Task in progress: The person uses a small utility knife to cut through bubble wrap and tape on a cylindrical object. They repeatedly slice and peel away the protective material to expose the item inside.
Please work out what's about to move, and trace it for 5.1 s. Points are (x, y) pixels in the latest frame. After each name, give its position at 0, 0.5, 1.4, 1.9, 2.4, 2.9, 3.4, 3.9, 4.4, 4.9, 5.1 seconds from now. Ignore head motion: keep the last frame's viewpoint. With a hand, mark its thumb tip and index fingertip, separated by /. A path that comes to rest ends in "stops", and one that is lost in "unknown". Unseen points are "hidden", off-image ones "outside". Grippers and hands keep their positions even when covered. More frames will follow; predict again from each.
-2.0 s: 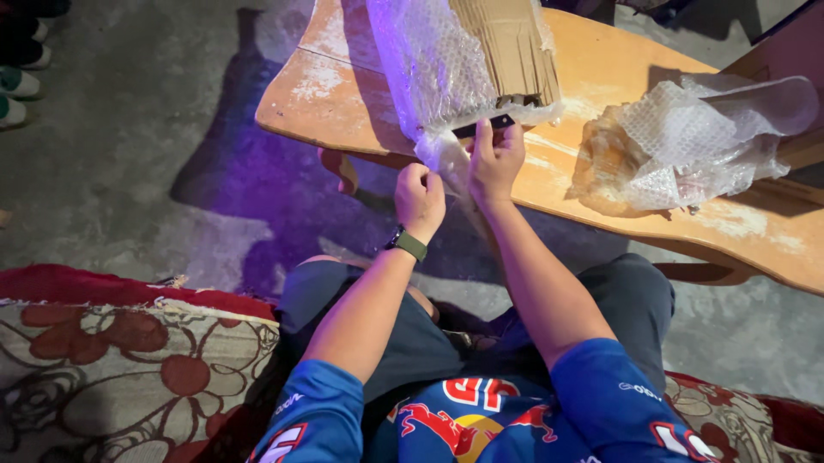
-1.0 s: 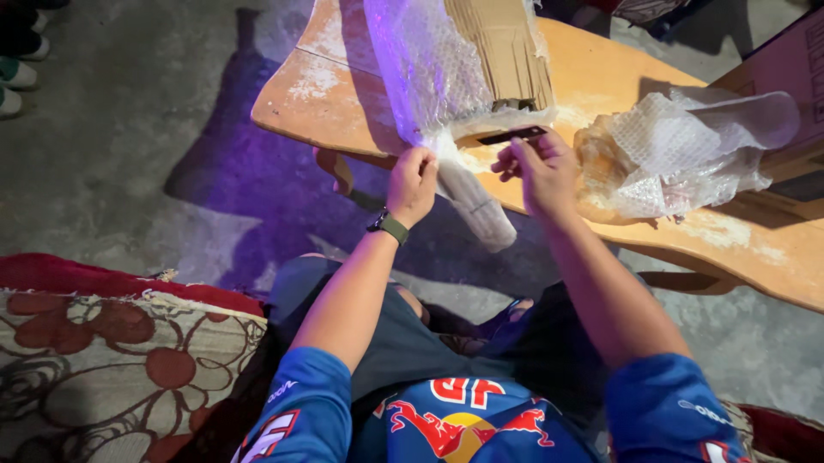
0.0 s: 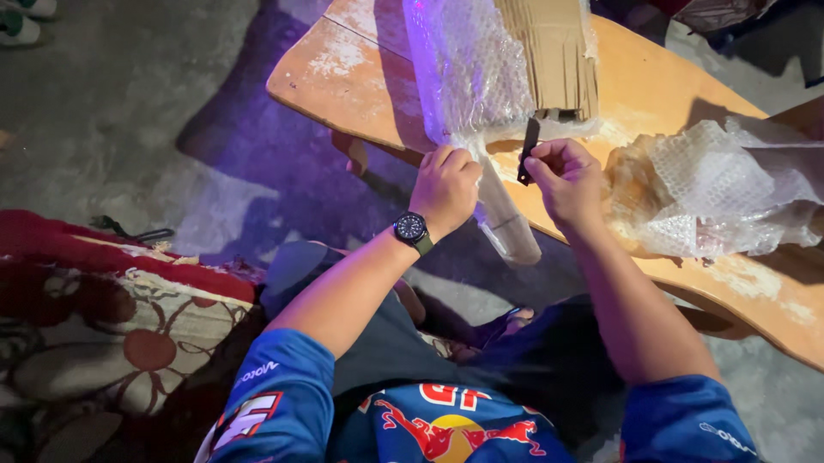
black utility knife blade: (528, 150) (502, 141) (467, 174) (464, 172) (467, 169) (477, 178) (461, 164) stops
left hand: (474, 179)/(474, 178) (460, 176)/(457, 170) (454, 173)/(452, 172) (454, 173)/(451, 173) (450, 174)/(446, 176) (448, 173)/(437, 169) (449, 169)/(446, 170) (446, 174)/(444, 173) (441, 175)/(432, 157) (446, 175)/(438, 152) (444, 169)/(443, 159)
right hand: (529, 157)/(534, 150) (504, 159)/(507, 158) (469, 187)/(475, 188) (469, 188)/(476, 191) (469, 185)/(476, 186) (484, 194)/(491, 198) (465, 179)/(474, 177) (462, 183)/(471, 185) (469, 187)/(478, 188) (462, 182)/(470, 182) (462, 183)/(474, 181)

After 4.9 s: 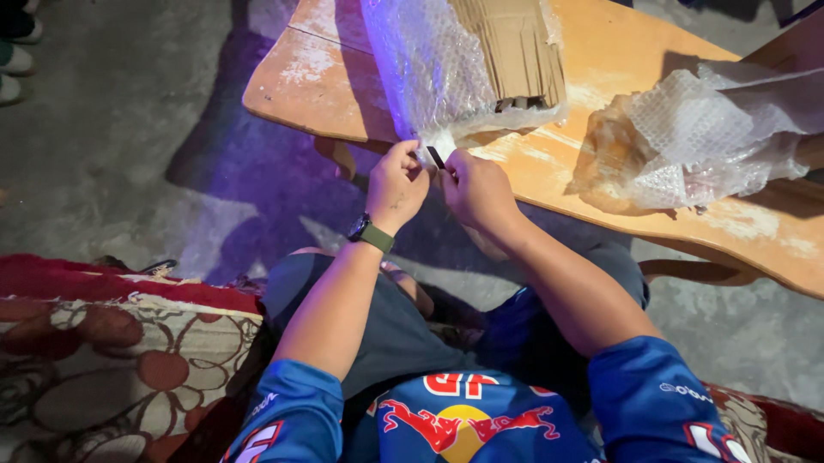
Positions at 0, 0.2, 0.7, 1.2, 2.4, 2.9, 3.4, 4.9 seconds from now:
black utility knife blade: (436, 158) (441, 159) (444, 150) (436, 152) (465, 174) (485, 157) (528, 138) (439, 181)
left hand: (428, 168)/(416, 147) (425, 163)/(423, 153) (419, 153)/(420, 157) (421, 159)/(421, 159) (420, 167)/(422, 169) (429, 181)/(424, 172) (457, 192)/(445, 185) (440, 196)/(433, 202)
right hand: (444, 174)/(452, 172) (444, 175)/(456, 171) (445, 171)/(455, 168) (444, 168)/(452, 166) (476, 185)/(483, 183) (494, 170)/(501, 164) (535, 150)/(541, 146) (448, 194)/(457, 195)

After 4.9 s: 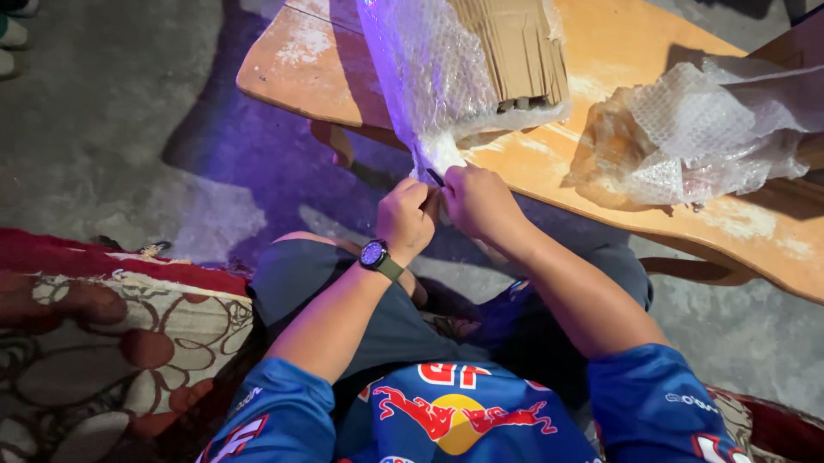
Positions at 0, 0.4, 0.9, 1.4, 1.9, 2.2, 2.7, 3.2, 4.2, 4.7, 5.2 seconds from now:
black utility knife blade: (436, 177) (487, 155) (525, 150) (528, 157) (528, 157) (528, 157) (528, 157) (531, 153) (536, 148) (545, 147) (566, 170)
bubble-wrapped cardboard package with white cylindrical end: (463, 72) (462, 76) (465, 72) (465, 70) (470, 69) (471, 62) (470, 62) (486, 53) (484, 60) (489, 61) (492, 61)
left hand: (438, 192)/(430, 197) (423, 193)/(420, 182) (428, 178)/(425, 178) (443, 182)/(442, 179) (433, 199)/(440, 191) (426, 196)/(424, 196) (450, 177)/(442, 168) (423, 196)/(417, 199) (482, 177)/(469, 169) (475, 168)/(471, 170) (477, 166)/(472, 170)
right hand: (445, 190)/(454, 191) (497, 170)/(501, 166) (533, 154)/(535, 136) (461, 200)/(477, 152) (473, 194)/(477, 150) (474, 190)/(478, 142) (463, 180)/(477, 144) (497, 156)/(508, 140) (546, 146)/(551, 141) (550, 160)/(552, 150) (571, 194)/(572, 184)

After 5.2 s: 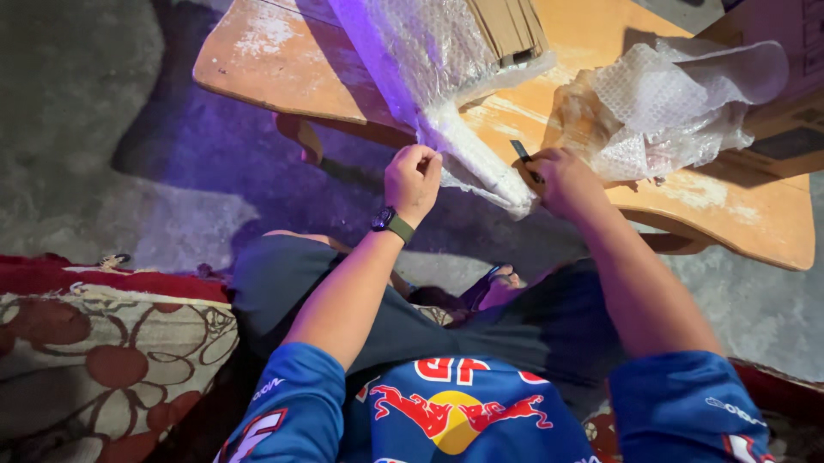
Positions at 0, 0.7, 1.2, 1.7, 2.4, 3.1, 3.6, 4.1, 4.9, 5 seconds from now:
black utility knife blade: (523, 154) (526, 133) (442, 154) (442, 151) hidden hidden (447, 165) (522, 124) hidden hidden
left hand: (438, 155)/(433, 158) (438, 154)/(436, 155) (433, 155)/(430, 154) (436, 155)/(431, 157) (433, 161)/(433, 157) (427, 168)/(432, 160) (427, 167)/(423, 168) (436, 176)/(429, 185) (403, 143)/(403, 146) (402, 144)/(403, 144)
right hand: (530, 178)/(529, 168) (537, 161)/(539, 147) (456, 166)/(457, 151) (463, 165)/(463, 154) (463, 179)/(453, 162) (451, 172)/(447, 162) (465, 191)/(463, 185) (528, 138)/(534, 127) (437, 162)/(420, 138) (422, 155)/(408, 137)

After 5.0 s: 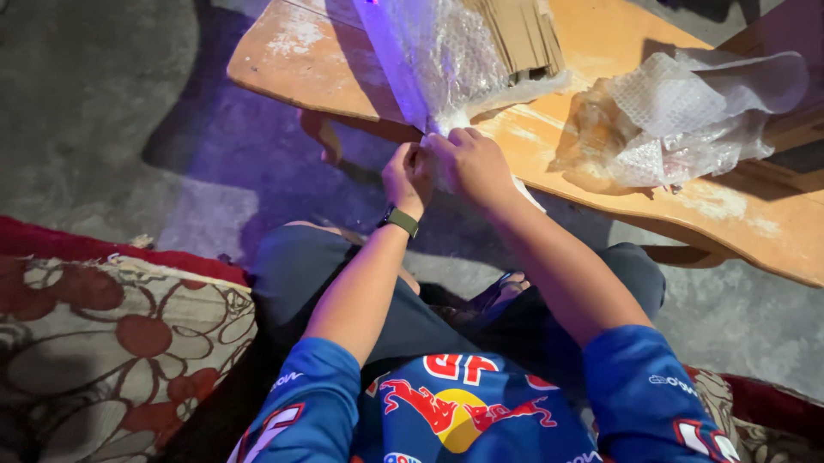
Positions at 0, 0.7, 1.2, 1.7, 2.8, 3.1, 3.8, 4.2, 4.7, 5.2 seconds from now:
black utility knife blade: hidden hidden (505, 126) (532, 134) (578, 147) stops
bubble-wrapped cardboard package with white cylindrical end: (463, 58) (464, 56) (468, 62) (461, 62) (449, 57) (445, 61) (461, 70) (465, 64) (468, 65) (450, 57)
left hand: (422, 148)/(423, 147) (425, 156)/(422, 162) (432, 169)/(430, 170) (416, 166)/(410, 153) (444, 161)/(410, 145) (434, 166)/(423, 154) (433, 163)/(395, 141) (427, 155)/(396, 134) (445, 176)/(423, 160) (412, 181)/(411, 174)
right hand: (442, 159)/(429, 140) (443, 162)/(441, 157) (523, 139)/(522, 123) (538, 144)/(542, 125) (423, 150)/(402, 151) (414, 152)/(402, 158) (463, 143)/(455, 148) (481, 107)/(473, 113) (462, 218)/(456, 170) (480, 173)/(487, 164)

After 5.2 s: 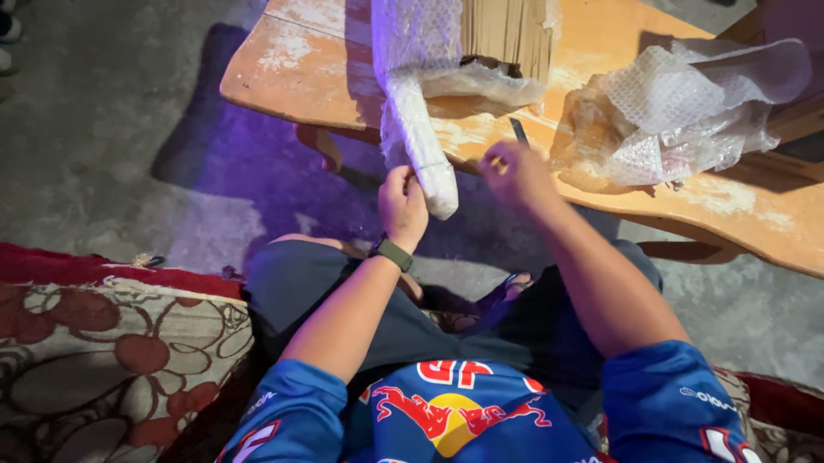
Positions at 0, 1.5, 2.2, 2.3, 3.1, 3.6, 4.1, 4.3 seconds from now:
black utility knife blade: (519, 132) (519, 132) (519, 132) (519, 132) (519, 132) (519, 132) (549, 132) (545, 134)
bubble-wrapped cardboard package with white cylindrical end: (447, 51) (455, 44) (451, 43) (450, 42) (453, 38) (461, 41) (423, 30) (423, 34)
left hand: (415, 177)/(414, 170) (453, 176)/(452, 164) (421, 155)/(441, 163) (421, 156)/(441, 164) (416, 159)/(429, 154) (479, 208)/(448, 168) (355, 134)/(347, 131) (366, 146)/(350, 135)
right hand: (483, 166)/(490, 156) (461, 172)/(458, 165) (460, 199)/(455, 193) (461, 199)/(455, 190) (436, 205)/(446, 184) (507, 164)/(517, 128) (500, 175)/(506, 161) (495, 176)/(501, 157)

